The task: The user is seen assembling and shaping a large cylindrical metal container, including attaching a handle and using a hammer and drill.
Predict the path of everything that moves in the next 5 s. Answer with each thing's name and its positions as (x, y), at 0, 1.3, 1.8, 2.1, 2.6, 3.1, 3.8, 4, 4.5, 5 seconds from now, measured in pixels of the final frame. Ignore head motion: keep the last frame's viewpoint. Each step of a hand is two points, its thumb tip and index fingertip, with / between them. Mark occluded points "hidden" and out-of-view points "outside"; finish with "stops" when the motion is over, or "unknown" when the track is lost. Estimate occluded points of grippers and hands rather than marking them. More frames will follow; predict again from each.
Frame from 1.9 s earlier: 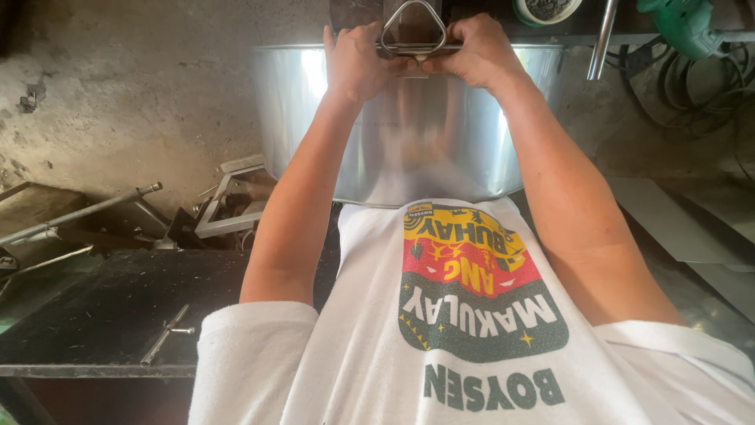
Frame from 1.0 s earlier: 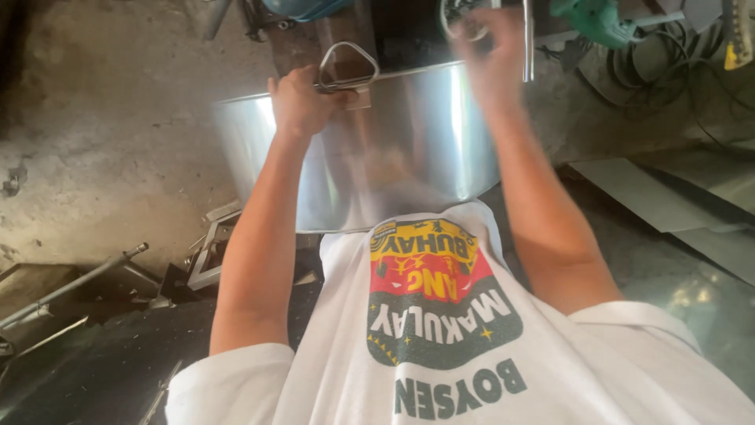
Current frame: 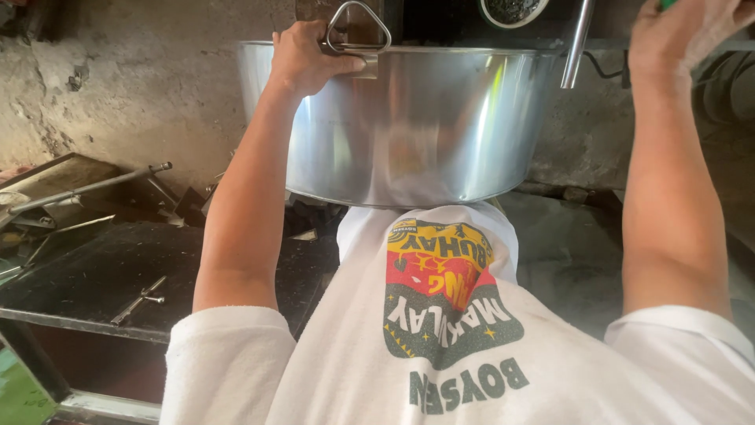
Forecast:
large cylindrical metal container: (399, 124) (338, 126) (336, 120) (329, 119) (321, 122) (319, 120) stops
triangular metal handle with bracket: (357, 38) (364, 47) (365, 46) (363, 44) (357, 39) (362, 42) (358, 43) (360, 47) (360, 59) (363, 61)
green electric drill: hidden (364, 81) (355, 78) (329, 87) (331, 95) (314, 101) (312, 104) (296, 103) stops
left hand: (361, 66)/(341, 48) (358, 65)/(342, 27) (360, 63)/(344, 40) (356, 64)/(340, 37) (347, 66)/(342, 33) (348, 64)/(338, 52) (345, 65)/(336, 53) (347, 65)/(336, 54) stops

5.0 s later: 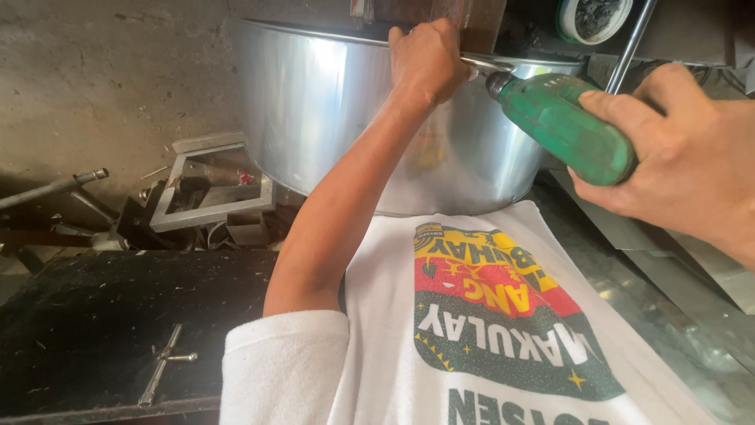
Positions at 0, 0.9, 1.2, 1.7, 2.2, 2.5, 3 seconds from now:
large cylindrical metal container: (408, 123) (409, 130) (425, 133) (471, 137) (473, 132) (472, 127) (493, 133)
triangular metal handle with bracket: (484, 64) (477, 77) (462, 75) (451, 67) (447, 59) (464, 53) (512, 49)
green electric drill: (564, 124) (578, 134) (740, 193) (718, 49) (717, 27) (747, 27) hidden
left hand: (468, 68)/(450, 55) (469, 75)/(450, 53) (460, 78)/(440, 53) (453, 77)/(434, 59) (456, 67)/(433, 47) (468, 63)/(442, 52) (506, 76)/(492, 55)
right hand: (581, 153)/(591, 97) (581, 194)/(593, 117) (692, 229)/outside (658, 59)/(745, 21) (633, 62)/(706, 8) (521, 105)/(554, 56) (529, 34)/(533, 43)

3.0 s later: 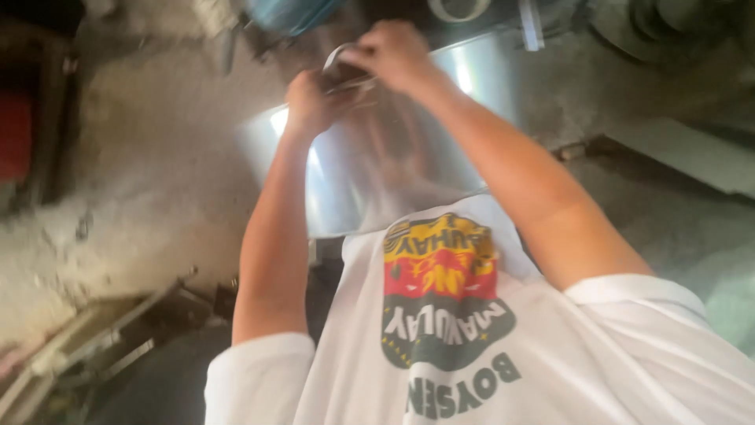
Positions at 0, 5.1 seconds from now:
large cylindrical metal container: (383, 142) (353, 136)
triangular metal handle with bracket: (348, 71) (319, 82)
left hand: (358, 93)/(344, 82) (322, 99)/(307, 96)
right hand: (344, 56)/(364, 56) outside

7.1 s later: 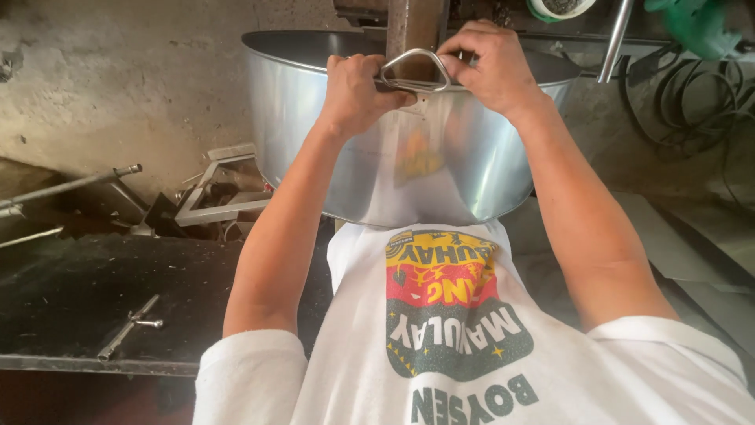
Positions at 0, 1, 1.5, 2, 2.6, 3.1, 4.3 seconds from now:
triangular metal handle with bracket: (414, 77) (409, 72) (407, 71) (380, 43) (385, 38) stops
left hand: (414, 98)/(386, 83) (408, 97)/(384, 83) (403, 89)/(385, 77) (362, 26)/(361, 31) (365, 20)/(358, 28) (365, 22)/(357, 26) (371, 22)/(360, 39)
right hand: (446, 60)/(447, 51) (428, 96)/(443, 81) (430, 88)/(442, 78) (431, 76)/(434, 70) (431, 67)/(435, 69) stops

